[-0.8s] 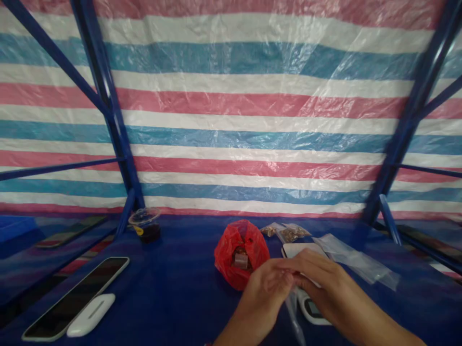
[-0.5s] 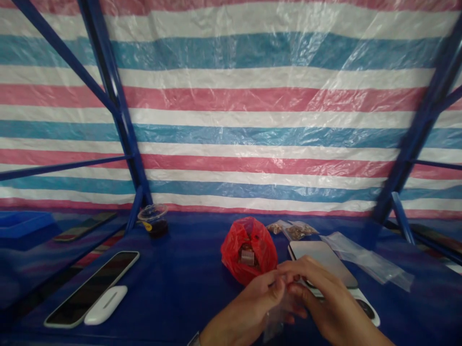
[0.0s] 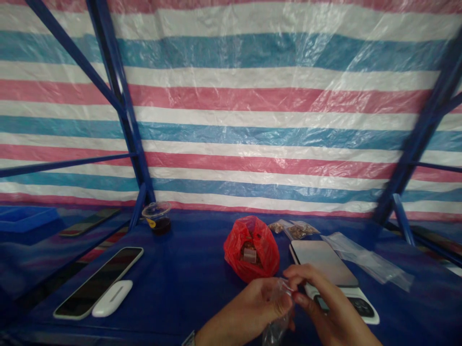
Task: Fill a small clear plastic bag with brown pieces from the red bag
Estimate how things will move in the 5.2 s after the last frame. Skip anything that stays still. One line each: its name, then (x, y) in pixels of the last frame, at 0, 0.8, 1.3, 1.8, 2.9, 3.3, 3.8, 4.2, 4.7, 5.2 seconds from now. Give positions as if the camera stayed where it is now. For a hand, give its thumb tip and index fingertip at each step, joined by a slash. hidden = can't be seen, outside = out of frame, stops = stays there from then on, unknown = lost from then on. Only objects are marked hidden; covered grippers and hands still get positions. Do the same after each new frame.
small clear plastic bag: (278, 309) (237, 246) (239, 249) (232, 253) (230, 255) (232, 248) (241, 251) (247, 252) (212, 242) (227, 243)
small clear scoop cup: (250, 255) (258, 246) (254, 233) (273, 245) (252, 246) (255, 236) (253, 241) (255, 244) (254, 234) (252, 243)
left hand: (294, 293)/(303, 307) (244, 243)/(244, 246) (244, 248)/(246, 244) (239, 248)/(238, 248) (237, 235)/(239, 240) (239, 250)/(234, 235) (245, 253)/(243, 235) (253, 252)/(250, 235) (223, 232)/(215, 231) (240, 240)/(233, 237)
right hand: (294, 290)/(286, 282) (259, 245)/(252, 242) (255, 234)/(248, 231) (276, 245)/(266, 245) (255, 248)/(242, 245) (254, 241)/(245, 234) (259, 246)/(246, 239) (262, 242)/(247, 247) (253, 238)/(247, 231) (251, 244)/(242, 237)

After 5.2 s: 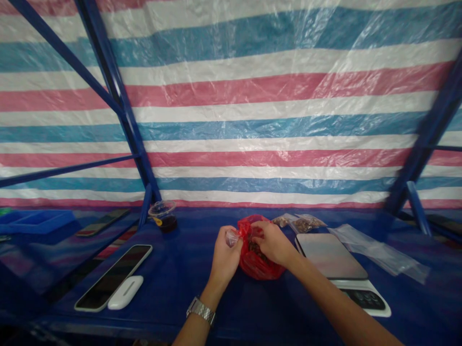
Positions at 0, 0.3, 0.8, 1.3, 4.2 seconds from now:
small clear plastic bag: (231, 238) (231, 238) (227, 236) (237, 240) (243, 256)
small clear scoop cup: (256, 237) (256, 237) (254, 226) (245, 232) (264, 249)
red plastic bag of brown pieces: (260, 249) (260, 249) (261, 250) (261, 250) (269, 257)
left hand: (243, 235)/(237, 232) (242, 234)/(236, 232) (236, 231)/(230, 225) (245, 235)/(242, 225) (255, 261)/(249, 250)
right hand: (255, 238)/(246, 232) (255, 241)/(246, 234) (255, 229)/(248, 223) (255, 232)/(229, 233) (272, 255)/(257, 251)

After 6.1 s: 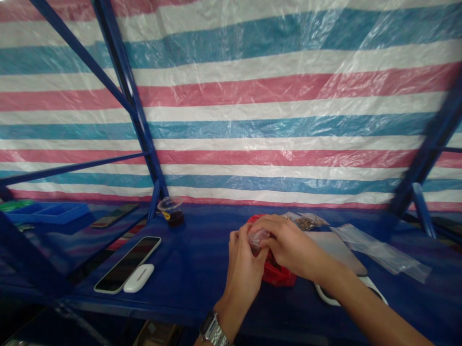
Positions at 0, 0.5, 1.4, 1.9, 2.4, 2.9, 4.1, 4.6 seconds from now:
small clear plastic bag: (254, 246) (242, 246) (240, 239) (242, 237) (252, 242) (251, 242) (242, 248) (249, 250)
small clear scoop cup: (259, 236) (271, 243) (266, 241) (269, 231) (257, 236) (257, 236) (266, 251) (266, 236)
left hand: (259, 245)/(256, 228) (248, 238)/(245, 242) (247, 239)/(246, 237) (248, 233)/(246, 235) (255, 241)/(257, 235) (255, 241)/(255, 231) (248, 256)/(248, 245) (256, 250)/(254, 249)
right hand: (266, 240)/(249, 241) (280, 245)/(263, 240) (269, 247)/(258, 242) (271, 235)/(265, 229) (265, 240)/(250, 241) (267, 239)/(247, 234) (273, 256)/(260, 252) (268, 239)/(260, 234)

